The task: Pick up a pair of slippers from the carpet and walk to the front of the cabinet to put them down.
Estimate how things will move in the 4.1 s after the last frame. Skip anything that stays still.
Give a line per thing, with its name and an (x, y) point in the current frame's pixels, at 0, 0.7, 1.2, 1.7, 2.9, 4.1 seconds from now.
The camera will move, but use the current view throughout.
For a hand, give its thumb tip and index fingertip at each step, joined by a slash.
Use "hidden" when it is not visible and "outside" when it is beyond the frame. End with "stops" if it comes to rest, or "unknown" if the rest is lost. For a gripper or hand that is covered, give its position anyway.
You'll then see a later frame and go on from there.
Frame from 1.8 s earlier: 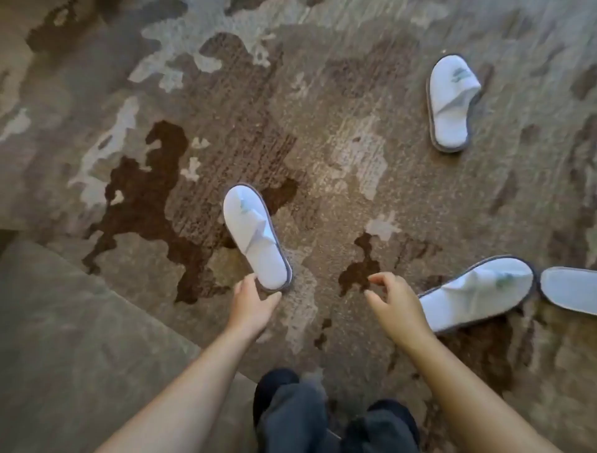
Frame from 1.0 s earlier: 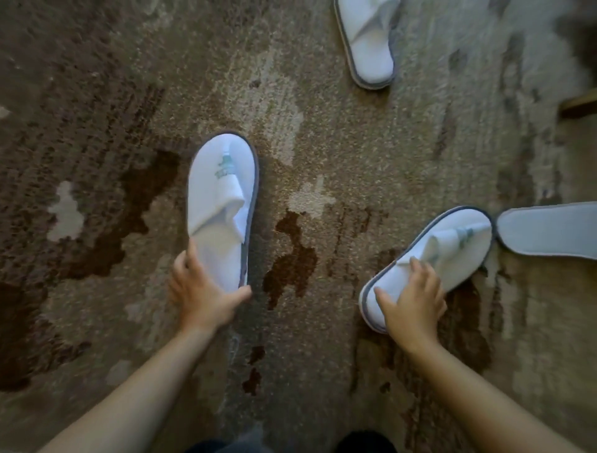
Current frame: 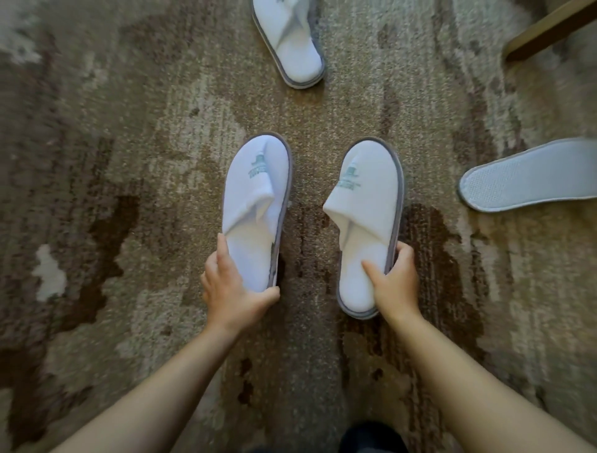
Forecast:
white slipper with green logo: (256, 215) hidden hidden hidden hidden outside
white slipper with green logo: (367, 227) hidden hidden hidden hidden outside

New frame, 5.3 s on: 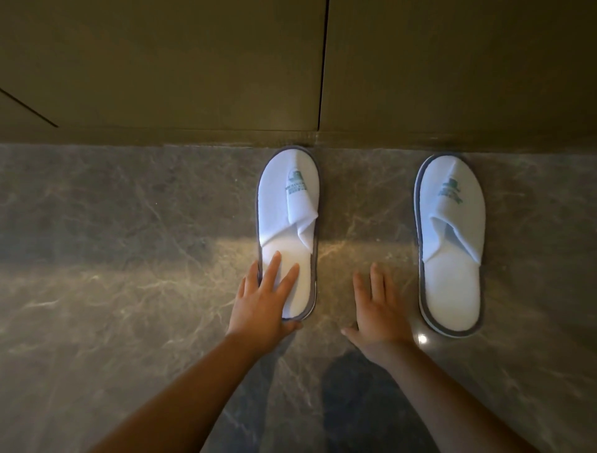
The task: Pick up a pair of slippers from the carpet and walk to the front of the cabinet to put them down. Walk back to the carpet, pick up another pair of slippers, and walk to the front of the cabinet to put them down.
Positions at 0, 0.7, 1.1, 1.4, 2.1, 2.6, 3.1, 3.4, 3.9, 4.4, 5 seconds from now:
white slipper with green logo: (451, 244) (453, 238) (382, 235) (378, 230) (374, 229) (371, 224) (371, 224) (371, 224) (371, 224) hidden hidden
left hand: (304, 316)/(294, 259) (313, 310)/(296, 254) (314, 309)/(299, 254) (314, 310)/(300, 253) (314, 310)/(300, 254) (304, 310)/(283, 252) unknown
right hand: (335, 319)/(354, 265) (410, 310)/(460, 277) (369, 309)/(402, 265) (358, 301)/(394, 260) (340, 299)/(382, 265) (379, 293)/(405, 260) unknown

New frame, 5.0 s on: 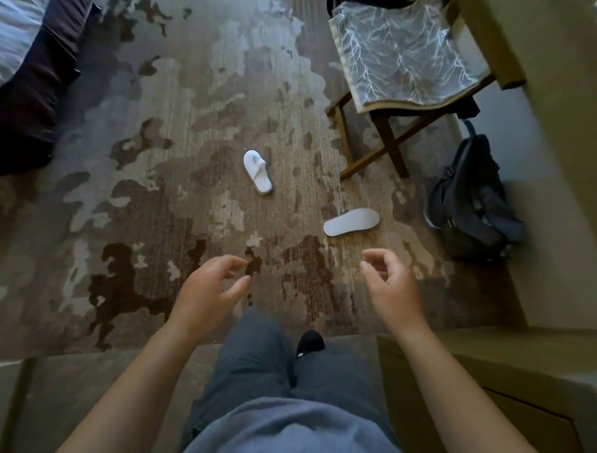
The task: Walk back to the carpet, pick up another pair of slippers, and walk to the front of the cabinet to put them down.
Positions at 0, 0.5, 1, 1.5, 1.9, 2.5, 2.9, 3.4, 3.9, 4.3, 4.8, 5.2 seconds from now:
white slipper with green logo: (257, 172) (257, 172) (257, 172) (258, 171) (260, 171) (308, 188) (299, 184) (256, 111) outside (418, 57) outside hidden
white slipper with grey sole: (351, 222) (351, 222) (351, 222) (351, 222) (351, 222) (350, 223) (320, 196) (282, 115) (348, 10) (421, 120) outside hidden
left hand: (248, 274)/(249, 259) (246, 151)/(246, 149) (259, 182)/(253, 182) (273, 184)/(250, 182) (269, 184)/(259, 183) (303, 202)/(300, 199) (294, 196)/(291, 194) (252, 130)/(249, 126) (302, 16)/(301, 8) (384, 71)/(381, 60) outside outside
right hand: (359, 259)/(356, 250) (312, 146)/(312, 145) (289, 194)/(292, 190) (285, 208)/(292, 195) (287, 204)/(294, 194) (331, 221)/(353, 223) (304, 208)/(322, 199) (276, 128)/(289, 120) (330, 27)/(355, 12) (380, 111)/(424, 119) outside unknown

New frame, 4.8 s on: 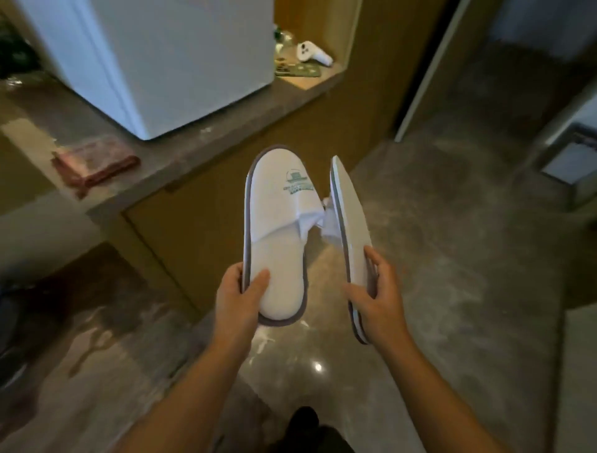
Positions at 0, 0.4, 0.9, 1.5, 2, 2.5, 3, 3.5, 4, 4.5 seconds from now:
white slipper with green logo: (279, 234) (464, 164) (499, 85) (457, 96) (405, 127) (384, 168) (376, 177) (371, 183) (364, 194) (359, 198)
white slipper with grey sole: (350, 247) (491, 214) (523, 140) (478, 116) (425, 139) (397, 177) (382, 178) stops
left hand: (265, 267)/(262, 264) (435, 187)/(430, 183) (475, 105)/(472, 105) (456, 105)/(447, 111) (408, 134)/(405, 134) (387, 177)/(386, 174) (377, 186)/(377, 184) (378, 194)/(368, 193) (366, 210)/(355, 205) (363, 218)/(350, 213)
right hand: (340, 284)/(360, 244) (489, 220)/(515, 201) (527, 128)/(545, 120) (491, 104)/(493, 96) (432, 128)/(431, 124) (400, 172)/(400, 167) (383, 179)/(384, 174) (377, 189)/(374, 184) (369, 202)/(367, 194) (368, 213)/(362, 201)

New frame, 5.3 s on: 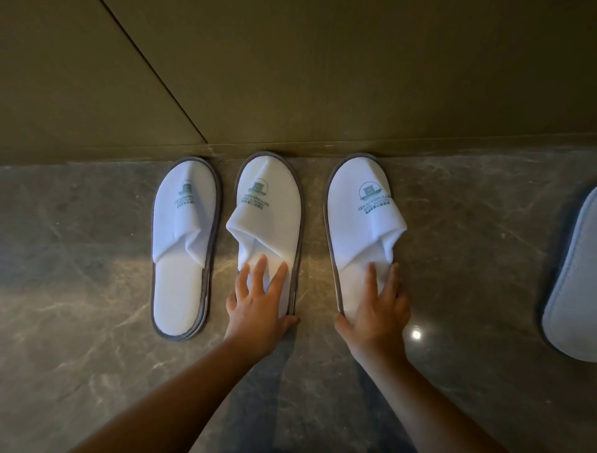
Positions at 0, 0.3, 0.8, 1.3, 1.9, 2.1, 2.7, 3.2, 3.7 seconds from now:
white slipper with grey sole: (576, 280) (576, 280) (576, 280) (595, 261) (494, 222) (518, 248) (464, 243) (443, 241) (436, 241)
left hand: (297, 315)/(281, 259) (296, 315)/(283, 259) (304, 309)/(284, 255) (389, 312)/(381, 258) stops
right hand: (333, 311)/(370, 261) (332, 311)/(369, 261) (325, 302)/(370, 255) (512, 303)/(586, 279) (475, 302)/(504, 278) (491, 313)/(505, 298) (457, 311)/(519, 279) (433, 320)/(475, 271) (428, 321)/(466, 272)

